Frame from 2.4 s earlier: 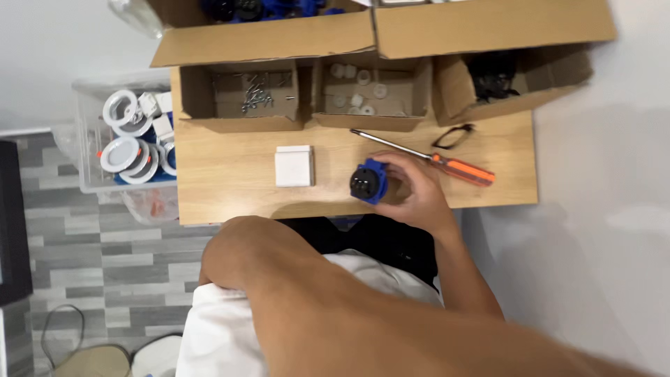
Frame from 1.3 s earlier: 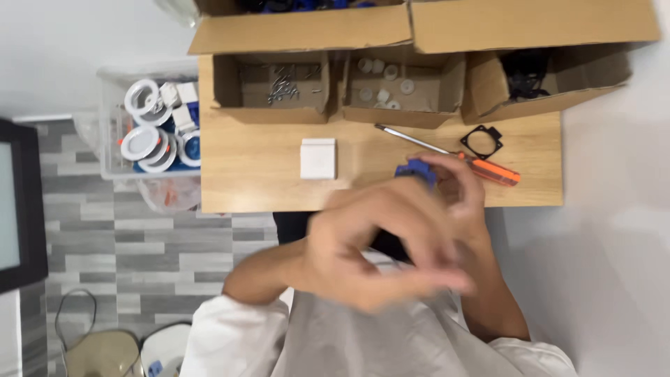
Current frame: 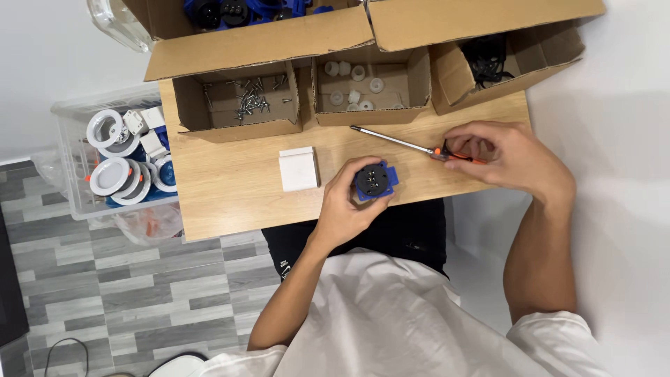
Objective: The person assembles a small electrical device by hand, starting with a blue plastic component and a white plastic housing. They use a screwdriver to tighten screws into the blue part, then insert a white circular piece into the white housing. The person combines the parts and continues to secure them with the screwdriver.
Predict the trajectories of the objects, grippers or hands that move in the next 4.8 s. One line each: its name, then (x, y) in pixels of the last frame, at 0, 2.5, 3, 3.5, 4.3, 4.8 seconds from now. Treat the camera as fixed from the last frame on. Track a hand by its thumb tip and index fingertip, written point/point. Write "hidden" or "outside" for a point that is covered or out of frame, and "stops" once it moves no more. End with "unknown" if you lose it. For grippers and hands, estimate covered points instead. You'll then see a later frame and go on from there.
blue and black plastic socket: (374, 180) (374, 185) (373, 186) (356, 180) (351, 187) (353, 192)
orange-handled screwdriver: (429, 151) (429, 151) (429, 151) (429, 151) (428, 196) (428, 206)
left hand: (390, 195)/(380, 162) (390, 203)/(379, 163) (389, 204)/(379, 166) (380, 190)/(365, 164) (375, 188)/(363, 175) (369, 193)/(363, 180)

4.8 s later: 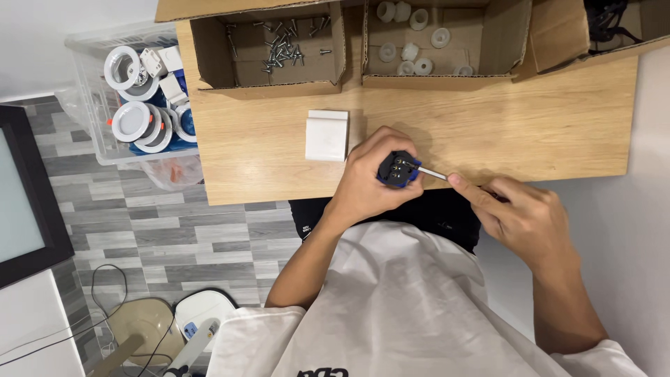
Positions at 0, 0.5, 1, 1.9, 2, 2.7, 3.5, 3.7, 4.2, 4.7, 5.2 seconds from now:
blue and black plastic socket: (398, 170) (402, 176) (401, 178) (403, 176) (403, 178) (400, 174) (403, 178) (404, 179) (404, 164) (414, 158) (404, 152)
orange-handled screwdriver: (482, 190) (482, 198) (481, 201) (477, 206) (476, 210) (483, 209) (473, 216) (477, 219) (526, 169) (503, 130) (496, 130)
left hand: (416, 173)/(414, 158) (410, 179)/(416, 168) (412, 179)/(413, 172) (413, 180)/(414, 169) (412, 182)/(416, 172) (414, 182)/(414, 168) (419, 184)/(421, 168) (422, 185)/(426, 170) (423, 184)/(418, 144) (415, 164)/(425, 137) (383, 130)/(420, 128)
right hand: (484, 183)/(454, 178) (475, 198)/(455, 185) (481, 193)/(455, 188) (471, 200)/(449, 192) (464, 206)/(447, 194) (474, 201)/(459, 194) (456, 214)/(438, 199) (455, 215)/(436, 197) (509, 164)/(495, 155) (495, 119)/(467, 122) (401, 172)/(415, 127)

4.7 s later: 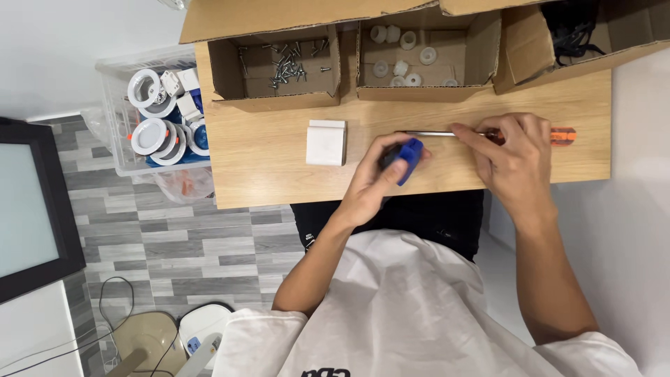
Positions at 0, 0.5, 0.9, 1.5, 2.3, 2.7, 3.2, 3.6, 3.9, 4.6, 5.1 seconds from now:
blue and black plastic socket: (402, 159) (395, 155) (395, 162) (393, 166) (399, 174) (408, 179) (399, 179) (400, 181) stops
left hand: (403, 164)/(413, 141) (376, 137)/(411, 136) (375, 133)/(408, 151) (375, 131)/(400, 144) (424, 196)/(404, 150) (426, 195)/(405, 155) (408, 194)/(393, 154) (410, 197)/(390, 160) (401, 188)/(393, 160) (399, 204)/(385, 163) (395, 211)/(385, 160)
right hand: (479, 127)/(453, 129) (392, 173)/(402, 131) (418, 161)/(406, 136) (387, 188)/(401, 151) (440, 176)/(434, 138) (435, 173)/(432, 155) (422, 186)/(421, 168) (422, 193)/(424, 153) (414, 194)/(420, 159) (416, 206)/(426, 150) (406, 199)/(414, 178)

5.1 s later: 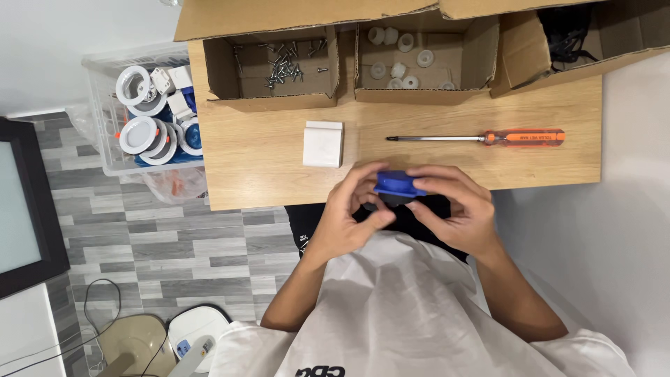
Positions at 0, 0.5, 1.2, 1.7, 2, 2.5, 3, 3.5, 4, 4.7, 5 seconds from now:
blue and black plastic socket: (398, 187) (399, 190) (396, 193) (402, 190) (396, 196) (400, 195) (395, 202) stops
left hand: (395, 213)/(384, 162) (398, 210)/(385, 172) (378, 197)/(383, 167) (392, 212)/(379, 170) (388, 210)/(385, 169) (398, 221)/(383, 181) (382, 216)/(383, 170) (393, 218)/(377, 185) (393, 212)/(382, 170) (397, 217)/(387, 184) (395, 217)/(386, 171)
right hand: (405, 201)/(413, 179) (413, 205)/(420, 162) (406, 206)/(409, 189) (412, 208)/(420, 169) (400, 209)/(406, 189) (416, 211)/(418, 168) (401, 215)/(403, 207) (409, 209)/(408, 166) (406, 209)/(405, 201) (412, 210)/(407, 174) (395, 217)/(402, 188)

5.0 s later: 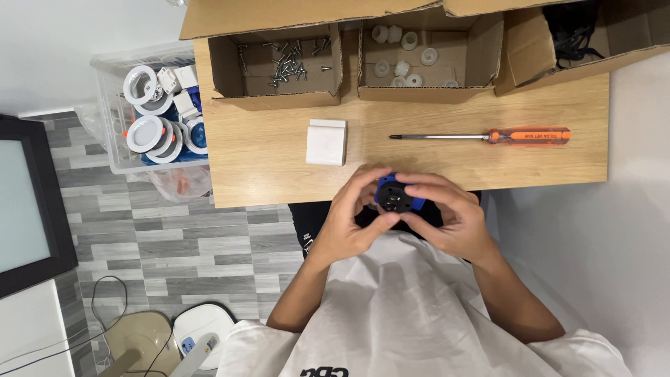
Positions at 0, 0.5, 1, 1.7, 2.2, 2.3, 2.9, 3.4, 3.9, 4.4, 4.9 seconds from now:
blue and black plastic socket: (397, 195) (399, 193) (318, 51) hidden hidden hidden hidden hidden hidden hidden hidden
white plastic housing: (327, 142) (327, 142) (327, 142) (326, 144) (349, 163) (367, 176) (388, 187) (387, 189) (388, 190) (389, 190) (404, 198)
left hand: (398, 215)/(389, 169) (406, 219)/(393, 208) (336, 71)/(321, 35) (345, 150)/(328, 126) (367, 187)/(338, 138) (378, 209)/(351, 152) (397, 230)/(370, 170) (396, 231)/(369, 172) (395, 232)/(370, 172) (398, 231)/(375, 171) (411, 234)/(398, 171)
right hand: (398, 215)/(405, 186) (405, 213)/(408, 175) (406, 203)/(408, 164) (402, 204)/(393, 181) (400, 202)/(393, 174) (402, 200)/(398, 166) (415, 201)/(408, 157) (412, 203)/(406, 161) (412, 205)/(408, 163) (414, 206)/(411, 162) (413, 189)/(402, 157)

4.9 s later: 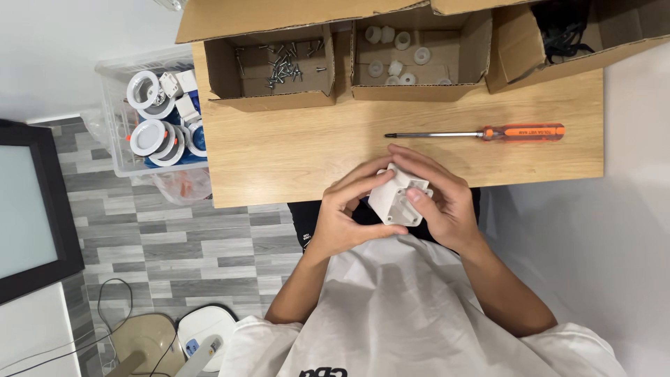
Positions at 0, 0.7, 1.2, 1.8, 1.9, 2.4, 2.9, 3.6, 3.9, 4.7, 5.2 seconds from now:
white plastic housing: (399, 197) (400, 194) (401, 193) (401, 194) (401, 193) (402, 194) (400, 198) (398, 196) (397, 195) (387, 199) (389, 207)
left hand: (406, 233)/(391, 170) (410, 228)/(395, 174) (412, 224)/(396, 173) (412, 226)/(396, 173) (412, 225)/(397, 174) (413, 225)/(399, 174) (412, 229)/(397, 175) (407, 229)/(390, 172) (406, 229)/(388, 170) (410, 243)/(377, 165) (419, 234)/(377, 203)
right hand: (407, 188)/(396, 156) (402, 188)/(392, 167) (403, 187)/(395, 169) (401, 189)/(394, 169) (404, 188)/(396, 169) (407, 189)/(397, 170) (416, 190)/(396, 168) (395, 212)/(395, 163) (418, 202)/(402, 155) (419, 203)/(399, 175) (426, 206)/(401, 178)

